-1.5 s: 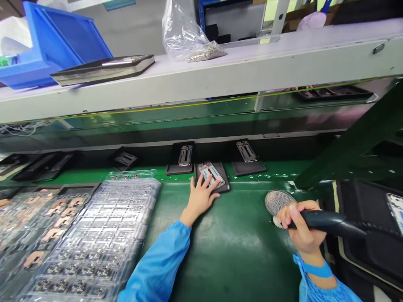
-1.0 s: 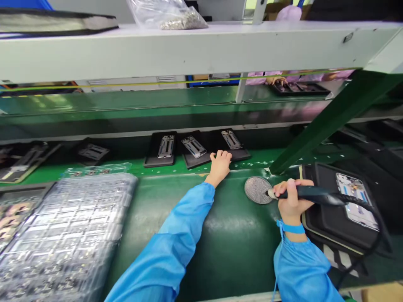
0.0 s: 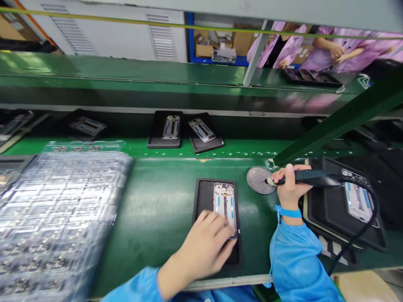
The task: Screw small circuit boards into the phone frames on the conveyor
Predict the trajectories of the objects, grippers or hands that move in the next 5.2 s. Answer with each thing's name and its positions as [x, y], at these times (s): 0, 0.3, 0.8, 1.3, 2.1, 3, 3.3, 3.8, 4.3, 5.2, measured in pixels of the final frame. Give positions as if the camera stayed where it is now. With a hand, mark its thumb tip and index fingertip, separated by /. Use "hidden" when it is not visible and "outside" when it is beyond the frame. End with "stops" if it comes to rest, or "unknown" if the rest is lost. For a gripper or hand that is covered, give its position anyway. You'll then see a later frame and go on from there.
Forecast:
dark corded electric screwdriver: [303, 177] [297, 171] [290, 182] [253, 175] [228, 170] [261, 192] [269, 193] [275, 195] [285, 195] [282, 193]
black tray with phone frame: [217, 218] [217, 222] [196, 227] [211, 224] stops
small circuit board: hidden hidden hidden hidden hidden hidden hidden [90, 162] [138, 173] [224, 234]
left hand: [232, 238]/[234, 235] [244, 194]/[240, 180] [183, 195]/[188, 183] [206, 194]/[206, 180] [209, 195]/[209, 181] [79, 174]/[84, 178] unknown
right hand: [286, 165]/[293, 171] [277, 163]/[285, 168] [265, 174]/[274, 179] [226, 172]/[236, 173] [203, 171]/[215, 172] [249, 185]/[266, 182] [253, 185]/[265, 184] [252, 187]/[266, 186] [262, 184]/[268, 187] [259, 181]/[266, 185]

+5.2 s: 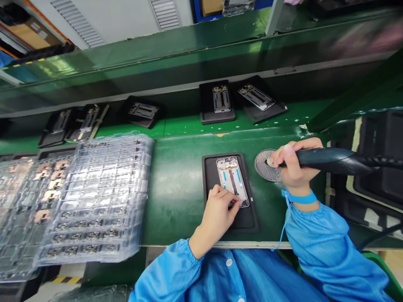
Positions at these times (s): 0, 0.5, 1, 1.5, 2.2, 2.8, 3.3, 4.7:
dark corded electric screwdriver: [315, 159] [340, 151] [326, 147] [341, 162] [281, 187] [283, 192] [331, 168] [356, 162]
black tray with phone frame: [229, 191] [229, 191] [229, 191] [229, 191] [229, 191] [232, 183] [204, 110] [198, 114]
black tray with phone frame: [217, 102] [217, 102] [217, 102] [217, 102] [217, 102] [217, 102] [217, 102] [221, 192]
small circuit board: [243, 202] [241, 198] [242, 191] [242, 193] [239, 195] [239, 195] hidden hidden
left hand: [239, 201]/[239, 205] [238, 196]/[237, 191] [238, 190]/[238, 185] [238, 192]/[239, 187] [242, 191]/[244, 191] [209, 173]/[210, 160] [194, 104]/[187, 93] [197, 231]/[216, 232]
right hand: [284, 147]/[293, 152] [304, 141]/[314, 146] [297, 139]/[306, 144] [302, 154]/[310, 158] [254, 191]/[258, 186] [248, 193]/[256, 190] [298, 153]/[304, 159] [321, 150]/[323, 154]

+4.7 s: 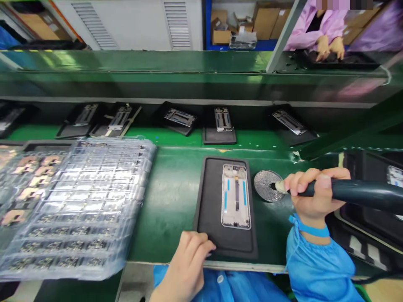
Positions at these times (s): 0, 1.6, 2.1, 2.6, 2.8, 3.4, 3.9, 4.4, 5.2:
dark corded electric screwdriver: [346, 190] [266, 181] [281, 184] [295, 187] [301, 187] [309, 186] [307, 184] [309, 179] [311, 172]
small circuit board: hidden hidden hidden [87, 239] [90, 234] [231, 217] [230, 217] [237, 201] [237, 201]
left hand: [194, 248]/[214, 250] [227, 187]/[225, 178] [104, 226]/[105, 228] [91, 229]/[82, 235] [86, 227]/[74, 239] [228, 214]/[229, 220] [225, 217]/[228, 218] [222, 212]/[219, 192] [231, 201]/[228, 180]
right hand: [318, 177]/[319, 181] [241, 175]/[252, 176] unknown

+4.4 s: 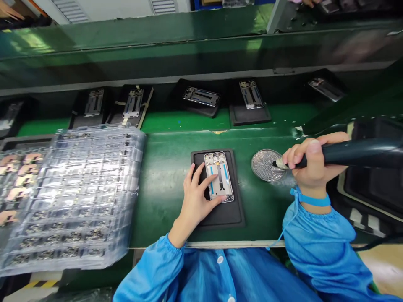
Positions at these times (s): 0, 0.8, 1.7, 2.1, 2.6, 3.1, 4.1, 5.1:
dark corded electric screwdriver: [314, 156] [317, 148] [277, 175] [275, 176] [372, 168] [362, 162] [329, 153] [266, 154]
black tray with phone frame: [217, 187] [217, 187] [217, 187] [225, 175] [250, 114] [287, 89] stops
black tray with phone frame: [199, 98] [199, 98] [199, 98] [199, 98] [199, 98] [216, 94] [220, 184] [227, 196]
left hand: [221, 195]/[216, 176] [230, 184]/[225, 164] [233, 184]/[230, 164] [208, 177]/[204, 164] [224, 118]/[224, 118] [232, 115]/[233, 106] [204, 205]/[214, 200] [225, 174]/[228, 158]

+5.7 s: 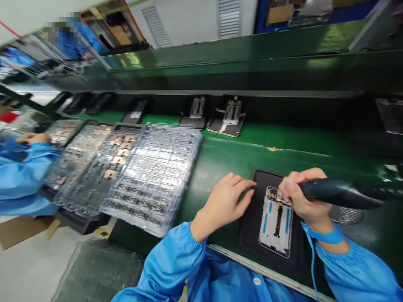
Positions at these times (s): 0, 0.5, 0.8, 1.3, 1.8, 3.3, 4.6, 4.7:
dark corded electric screwdriver: [331, 192] [366, 205] [393, 215] outside outside outside [379, 216] [377, 215]
small circuit board: hidden hidden hidden [287, 225] [293, 245] [292, 211] stops

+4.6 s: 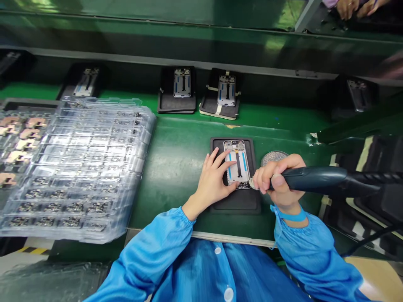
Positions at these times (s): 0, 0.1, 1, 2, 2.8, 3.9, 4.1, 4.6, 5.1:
dark corded electric screwdriver: [305, 179] [304, 178] [352, 207] [352, 161] [349, 161] [365, 161] [293, 140] [268, 136] [262, 140]
black tray with phone frame: [234, 174] [234, 174] [229, 169] [304, 91] [304, 91] [304, 91] [304, 91] [304, 91] hidden
taped black tray with phone frame: [222, 94] [222, 94] [222, 94] [259, 88] [223, 178] [228, 186] [229, 191] stops
left hand: [233, 184]/[236, 164] [234, 184]/[236, 164] [205, 169]/[204, 155] [226, 117]/[229, 118] [213, 206]/[218, 206] [219, 161]/[222, 155] [221, 162]/[223, 155] [225, 163]/[226, 156] [217, 177]/[220, 166]
right hand: [274, 178]/[276, 177] [271, 177]/[274, 176] [302, 192]/[306, 190] [326, 146]/[325, 153] [325, 146]/[328, 154] [323, 145]/[323, 151] [263, 135]/[270, 139] [236, 133]/[247, 136] [227, 143]/[240, 143]

